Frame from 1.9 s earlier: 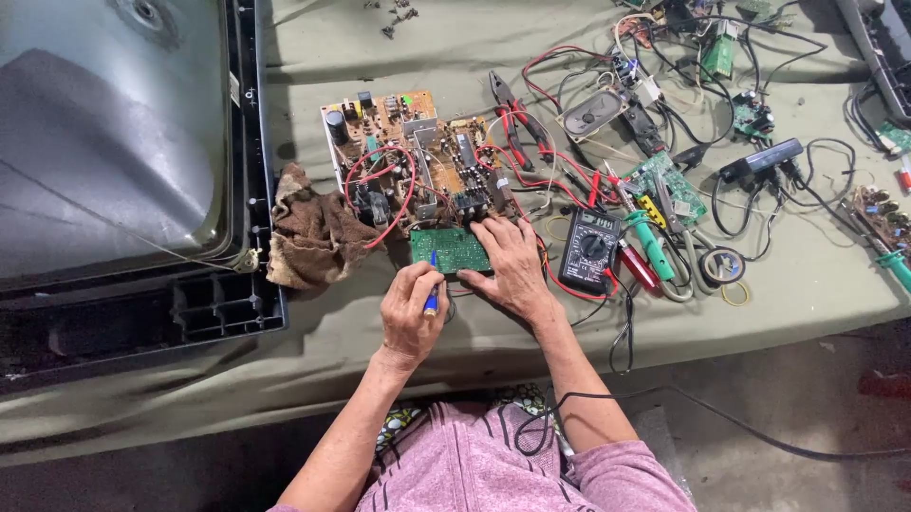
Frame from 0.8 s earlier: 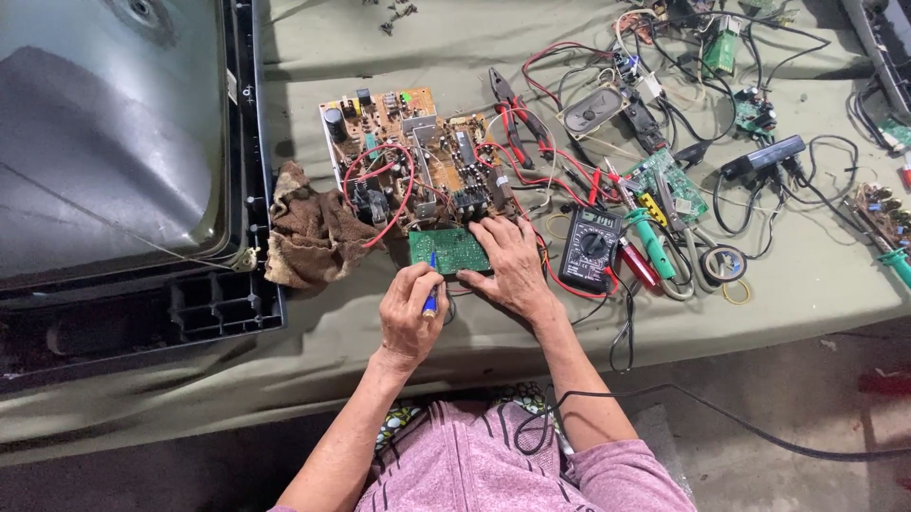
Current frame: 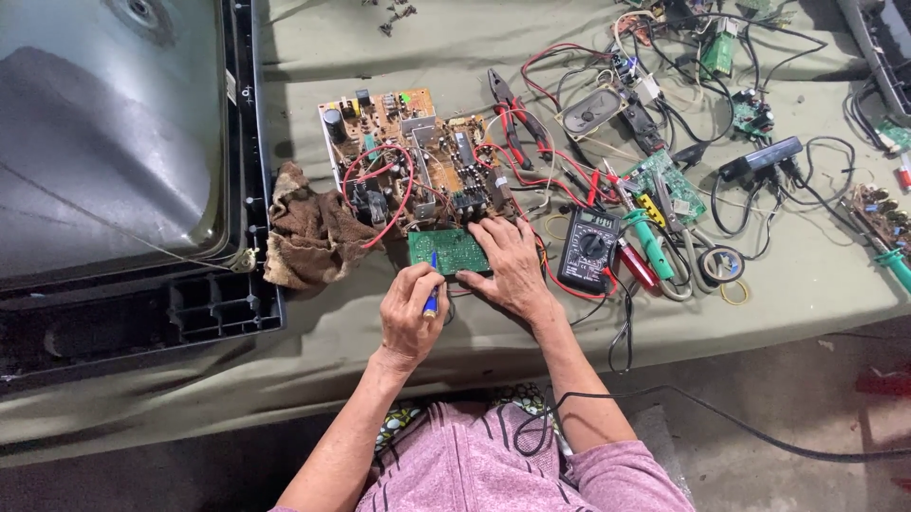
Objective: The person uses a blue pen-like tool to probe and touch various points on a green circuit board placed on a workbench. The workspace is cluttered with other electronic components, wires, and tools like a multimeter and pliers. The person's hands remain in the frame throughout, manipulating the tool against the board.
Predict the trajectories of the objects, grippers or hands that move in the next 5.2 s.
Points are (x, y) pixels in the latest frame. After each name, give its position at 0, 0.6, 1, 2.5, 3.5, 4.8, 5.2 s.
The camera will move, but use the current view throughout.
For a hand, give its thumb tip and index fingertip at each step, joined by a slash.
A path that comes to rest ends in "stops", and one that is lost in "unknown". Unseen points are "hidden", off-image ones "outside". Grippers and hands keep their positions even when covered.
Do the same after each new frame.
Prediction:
blue pen-like tool: (431, 284) (433, 285) (432, 283) (436, 281) (439, 282) (404, 298) (409, 293)
left hand: (443, 280)/(442, 278) (443, 281)/(443, 278) (444, 279)/(443, 276) (448, 278)/(448, 275) (451, 281)/(451, 278) (413, 298)/(412, 286) (420, 292)/(418, 283)

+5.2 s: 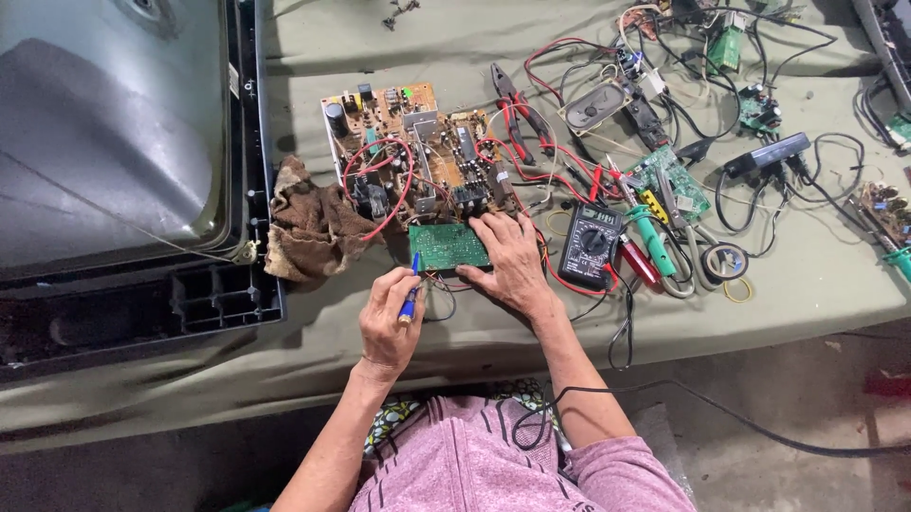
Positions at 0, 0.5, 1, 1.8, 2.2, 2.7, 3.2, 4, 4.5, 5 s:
left hand: (422, 287)/(420, 279) (421, 280)/(418, 272) (421, 278)/(419, 269) (420, 275)/(418, 267) stops

